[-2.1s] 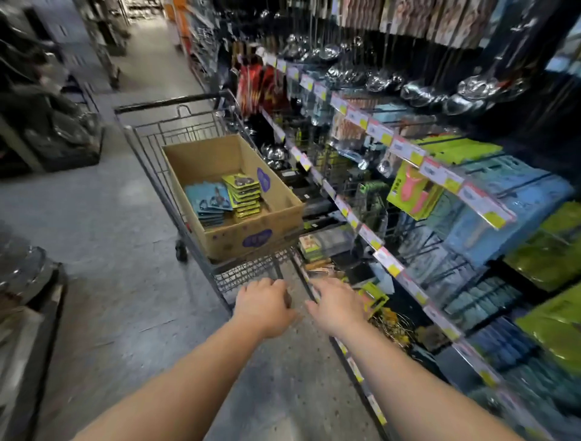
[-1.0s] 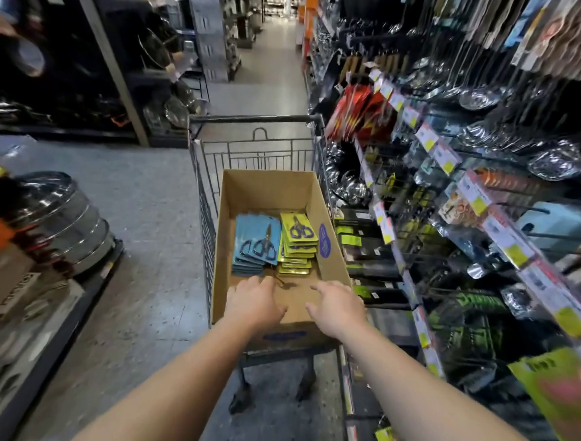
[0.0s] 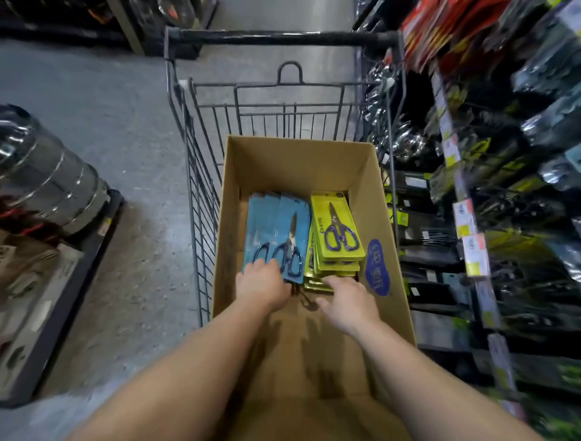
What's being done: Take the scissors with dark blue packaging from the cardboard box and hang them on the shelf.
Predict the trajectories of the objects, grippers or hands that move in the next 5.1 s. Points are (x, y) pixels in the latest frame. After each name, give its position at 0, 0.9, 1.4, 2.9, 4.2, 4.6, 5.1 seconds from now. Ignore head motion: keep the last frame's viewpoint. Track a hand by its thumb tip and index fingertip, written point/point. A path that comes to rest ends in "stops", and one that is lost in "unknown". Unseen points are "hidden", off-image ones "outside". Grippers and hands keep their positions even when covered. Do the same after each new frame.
scissors in blue packaging: (291, 238) (290, 242) (318, 241) (341, 269) outside hidden hidden
scissors in blue packaging: hidden hidden (289, 229) (294, 270) (415, 420) outside hidden
left hand: (290, 279)/(275, 265) (290, 269)/(275, 265) (286, 266)/(275, 268) (284, 296)/(284, 284) (403, 420)/(383, 392) outside unknown
right hand: (316, 294)/(324, 275) (308, 272)/(314, 264) (320, 253)/(325, 244) (348, 285)/(340, 276) outside outside unknown

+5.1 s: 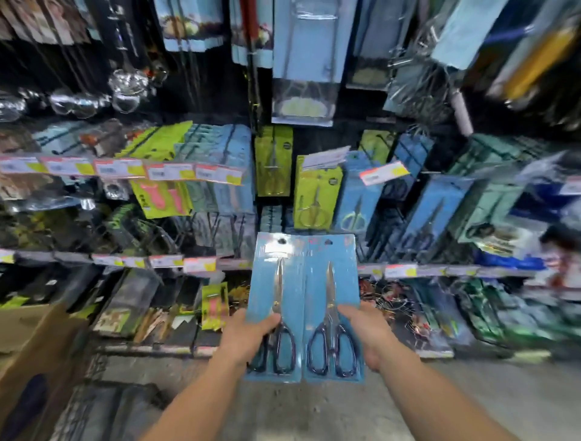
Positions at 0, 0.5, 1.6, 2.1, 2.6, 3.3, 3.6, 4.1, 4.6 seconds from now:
scissors in blue packaging: (331, 306) outside (563, 173) outside outside outside outside hidden hidden
scissors in blue packaging: (277, 306) (406, 308) (417, 241) (429, 245) (432, 250) (441, 249) (459, 240) (469, 233) (448, 217)
left hand: (279, 317)/(273, 313) (400, 317)/(389, 314) (410, 250)/(399, 254) (426, 254)/(409, 261) (426, 260)/(414, 265) (431, 259)/(422, 261) (445, 258)/(437, 255) (453, 249)/(444, 248) (434, 238)/(421, 231)
right hand: (331, 313)/(327, 311) (444, 325)/(445, 326) (459, 238)/(458, 247) (461, 226)/(456, 236) (458, 218)/(455, 229) (450, 237)/(440, 249) (455, 255)/(448, 253) (466, 244)/(459, 243) (448, 230)/(450, 236)

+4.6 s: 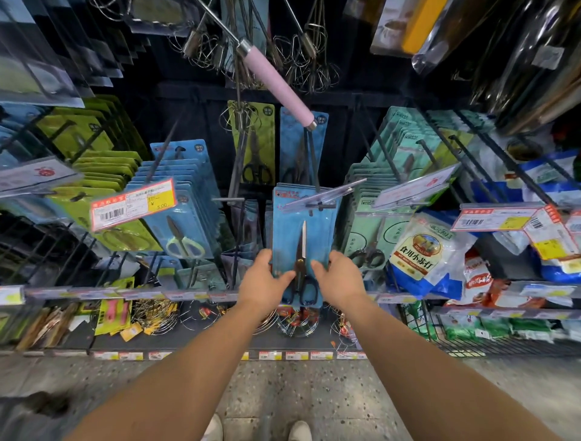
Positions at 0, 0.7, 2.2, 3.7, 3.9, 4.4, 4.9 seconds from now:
scissors in blue packaging: (302, 247) (302, 225) hidden hidden hidden hidden hidden
left hand: (293, 271)/(281, 258) (290, 255)/(280, 239) outside outside outside outside outside
right hand: (314, 258)/(322, 264) (312, 241)/(319, 246) outside outside outside outside outside

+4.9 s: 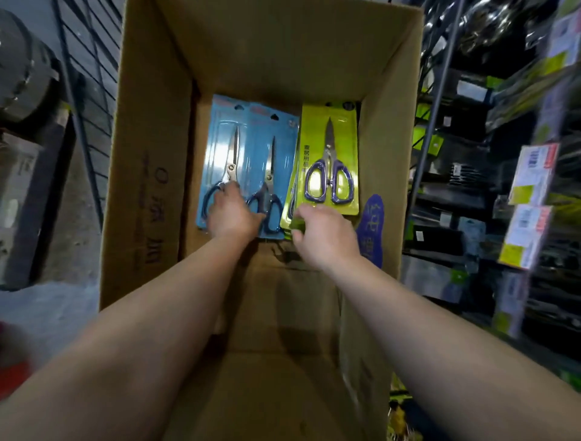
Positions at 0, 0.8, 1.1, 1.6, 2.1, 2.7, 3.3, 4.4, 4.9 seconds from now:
scissors in blue packaging: (271, 173) (278, 203) (288, 204) (293, 208) (289, 221) (360, 270) outside outside outside
scissors in blue packaging: (228, 162) (228, 162) (228, 162) (236, 188) (235, 213) (284, 233) outside outside outside
left hand: (264, 215)/(236, 190) (265, 251)/(265, 239) (232, 199)/(201, 185) (242, 220)/(209, 207) (247, 242)/(225, 233) (284, 277)/(260, 257) outside outside outside
right hand: (292, 226)/(296, 213) (281, 209)/(283, 199) (295, 210)/(293, 200) (299, 216)/(301, 210) (296, 230)/(290, 220) (372, 310)/(365, 296) outside outside outside

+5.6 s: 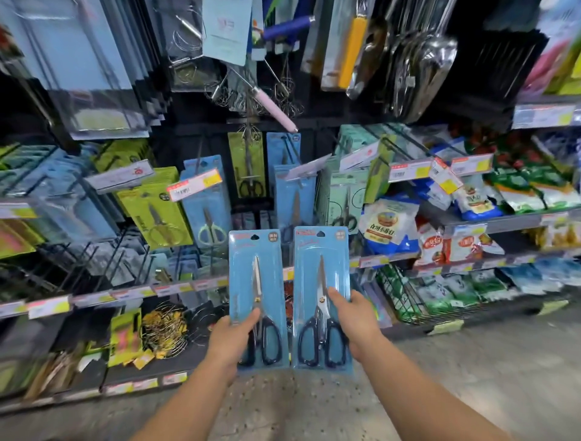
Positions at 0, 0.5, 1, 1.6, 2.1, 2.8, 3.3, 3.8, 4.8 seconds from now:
scissors in blue packaging: (322, 298) (303, 259) (306, 242) (303, 226) (299, 211) hidden hidden hidden hidden
scissors in blue packaging: (257, 298) (246, 263) (254, 254) (260, 255) (273, 256) (304, 238) (299, 225) (298, 218) hidden
left hand: (260, 304)/(245, 313) (243, 265)/(238, 273) (251, 252)/(239, 267) (260, 258)/(258, 266) (271, 258)/(265, 269) (299, 254)/(298, 253) (298, 250)/(289, 245) (292, 262)/(276, 251) outside
right hand: (332, 285)/(337, 292) (313, 245)/(326, 252) (313, 225)/(321, 234) (311, 216)/(322, 224) (307, 238)/(308, 246) (315, 246)/(310, 246) (312, 232)/(314, 238) (304, 256)/(304, 250) outside

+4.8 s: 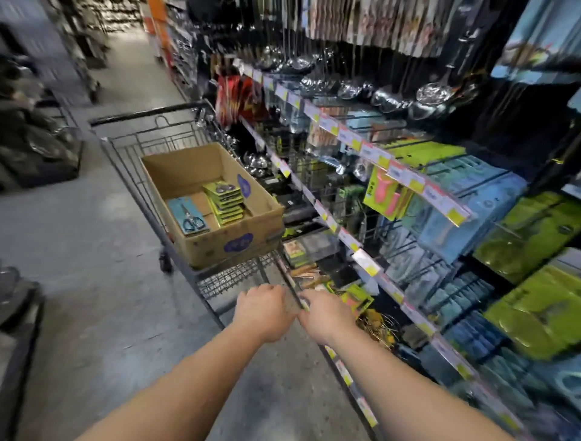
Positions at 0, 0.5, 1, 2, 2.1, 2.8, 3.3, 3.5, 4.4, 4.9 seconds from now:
scissors in blue packaging: (187, 216) (187, 216) (187, 216) (187, 216) (187, 216) (187, 216) (188, 210) (202, 206) (220, 210) (221, 212)
left hand: (298, 310)/(284, 295) (230, 268)/(220, 262) (240, 211)/(229, 207) (202, 194)/(193, 197) (199, 197)/(190, 199) (195, 221)/(174, 226) (201, 211)/(187, 217) (211, 211)/(199, 212) (197, 216)/(179, 224) (201, 220)/(189, 223)
right hand: (296, 309)/(297, 295) (228, 267)/(233, 258) (243, 207)/(243, 205) (215, 188)/(217, 188) (214, 189)/(216, 190) (220, 208)/(221, 210) (212, 203)/(214, 206) (205, 194)/(208, 197) (221, 200)/(220, 201) (221, 201)/(221, 202)

